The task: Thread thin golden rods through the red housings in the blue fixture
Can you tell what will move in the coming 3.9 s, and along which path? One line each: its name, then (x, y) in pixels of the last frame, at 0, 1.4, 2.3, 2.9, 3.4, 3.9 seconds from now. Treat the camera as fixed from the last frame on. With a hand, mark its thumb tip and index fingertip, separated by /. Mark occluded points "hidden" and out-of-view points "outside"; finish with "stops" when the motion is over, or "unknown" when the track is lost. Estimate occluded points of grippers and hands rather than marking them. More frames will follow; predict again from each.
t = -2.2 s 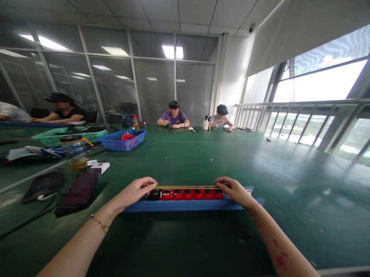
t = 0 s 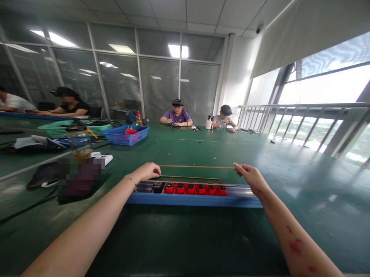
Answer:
thin golden rod: (188, 178) (188, 176) (188, 177) (188, 168) (190, 180) (191, 182)
thin golden rod: (198, 167) (189, 177) (188, 177) (188, 168) (190, 180) (191, 183)
thin golden rod: (192, 183) (190, 170) (189, 177) (188, 169) (190, 181) (191, 183)
left hand: (160, 176)/(161, 177) (152, 163)/(151, 164) (156, 175)/(162, 176) (157, 169)/(161, 167) (161, 176)/(160, 177) (160, 179)/(158, 181)
right hand: (236, 164)/(235, 172) (215, 174)/(215, 177) (218, 181)/(213, 179) (221, 171)/(218, 170) (223, 181)/(222, 182) (225, 182)/(222, 181)

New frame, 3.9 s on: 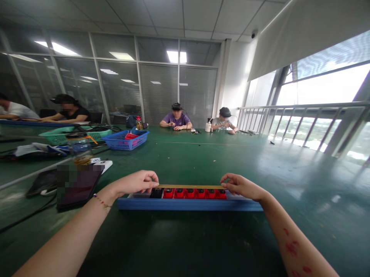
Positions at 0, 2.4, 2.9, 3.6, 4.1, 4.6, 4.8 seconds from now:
thin golden rod: (190, 186) (191, 175) (187, 168) (183, 181) stops
thin golden rod: (190, 187) (185, 186) (185, 186) (189, 177) (185, 182) (182, 178) (185, 174)
thin golden rod: (190, 188) (185, 188) (185, 188) (185, 188) (191, 187) (188, 173) (185, 170)
left hand: (159, 184)/(157, 186) (160, 166)/(160, 165) (157, 164)/(157, 165) (158, 176)/(158, 176) (155, 186)/(154, 185) (148, 174)/(146, 179) (150, 172)/(147, 176)
right hand: (224, 185)/(221, 185) (252, 246)/(242, 237) (225, 187)/(221, 185) (231, 178)/(226, 180) (219, 181)/(217, 183) (214, 181)/(216, 182) (215, 178)/(216, 179)

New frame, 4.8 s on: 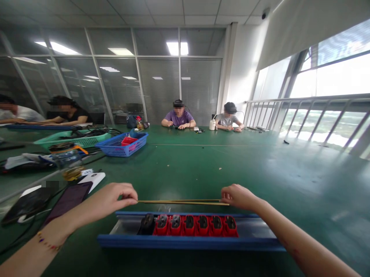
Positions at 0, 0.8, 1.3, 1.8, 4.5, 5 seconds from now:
thin golden rod: (184, 200) (187, 198) (187, 197) (182, 188) (176, 213) (181, 209)
thin golden rod: (184, 201) (188, 198) (187, 197) (182, 188) (180, 218) (180, 218)
thin golden rod: (183, 203) (189, 197) (187, 197) (182, 189) (181, 219) (181, 219)
left hand: (138, 200)/(136, 205) (157, 196)/(159, 197) (153, 194)/(157, 196) (153, 188)/(154, 189) (215, 252)/(214, 251) (150, 207)/(155, 207)
right hand: (223, 199)/(224, 200) (221, 199)/(215, 198) (221, 200)/(212, 199) (219, 195)/(214, 196) (232, 216)/(226, 212) (216, 212)/(210, 208)

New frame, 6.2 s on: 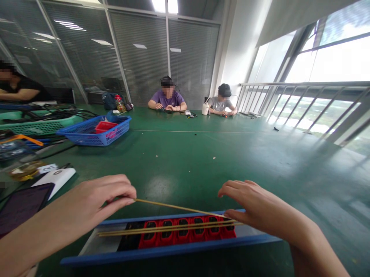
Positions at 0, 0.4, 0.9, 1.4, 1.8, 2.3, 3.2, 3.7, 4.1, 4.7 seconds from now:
thin golden rod: (179, 208) (177, 189) (180, 196) (181, 196) (178, 198) (178, 198) (182, 199) (180, 199) (179, 192) (184, 223)
thin golden rod: (171, 228) (169, 228) (170, 219) (192, 198) (181, 203) (170, 200) (182, 200) (180, 200) (179, 193) (182, 228)
thin golden rod: (171, 231) (171, 231) (171, 231) (171, 231) (171, 231) (177, 229) (182, 201) (180, 201) (179, 194) (182, 229)
left hand: (128, 200)/(131, 200) (140, 184)/(140, 186) (144, 196)/(144, 199) (146, 196)/(146, 199) (145, 208)/(143, 210) (158, 230)/(151, 237) (156, 200)/(156, 199) (144, 198)/(150, 199) (142, 196)/(143, 198) (134, 223)/(140, 218)
right hand: (227, 211)/(220, 199) (227, 219)/(223, 223) (231, 202)/(228, 208) (238, 191)/(235, 196) (216, 196)/(215, 199) (213, 195)/(210, 198) (211, 202)/(211, 200) (217, 200)/(210, 199) (222, 193)/(215, 193) (237, 239)/(227, 217)

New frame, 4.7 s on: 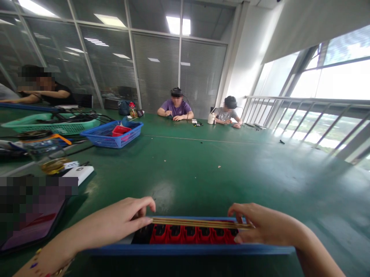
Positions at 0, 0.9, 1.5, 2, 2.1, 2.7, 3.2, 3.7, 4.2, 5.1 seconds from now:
thin golden rod: (194, 221) (187, 224) (190, 223) (190, 220) (189, 218) (189, 201) stops
thin golden rod: (194, 223) (188, 226) (192, 224) (188, 224) (188, 224) (188, 224) (188, 224) (188, 224) (185, 225) (181, 230)
left hand: (150, 218)/(154, 215) (148, 231)/(151, 224) (139, 223)/(134, 228) (141, 221)/(133, 229) (142, 219)/(133, 227) (155, 200)/(154, 204) (155, 203)/(154, 206) (152, 199)/(153, 201) stops
right hand: (241, 240)/(232, 221) (236, 228)/(232, 225) (245, 230)/(245, 230) (241, 221)/(242, 225) (239, 213)/(240, 218) (223, 201)/(223, 203) (223, 202)/(221, 202) (239, 230)/(239, 228) (240, 229)/(238, 229) (244, 235)/(242, 231)

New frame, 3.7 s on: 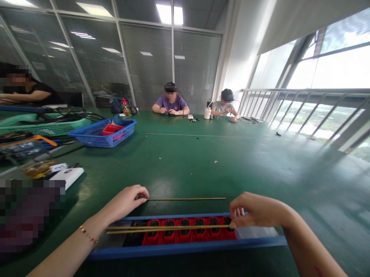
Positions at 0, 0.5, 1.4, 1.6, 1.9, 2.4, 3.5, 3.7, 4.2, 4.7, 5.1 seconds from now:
thin golden rod: (176, 227) (175, 228) (170, 234) (170, 239) (171, 247) (171, 239) (185, 200) (184, 199) stops
left hand: (147, 198)/(148, 200) (148, 198)/(148, 200) (148, 198)/(148, 200) (148, 198)/(148, 200) (149, 198)/(148, 200) (150, 197)/(148, 200) (144, 194)/(149, 196) (143, 195)/(148, 198) (134, 194)/(142, 196) (127, 200)/(146, 189) (143, 199)/(149, 196)
right hand: (235, 227)/(236, 224) (236, 226)/(235, 225) (240, 231)/(238, 227) (238, 230)/(238, 225) (234, 217)/(236, 228) (235, 217)/(236, 227) (232, 203)/(231, 213) (228, 203)/(231, 212) (226, 207)/(225, 206) (223, 203)/(221, 204) (221, 200)/(218, 198)

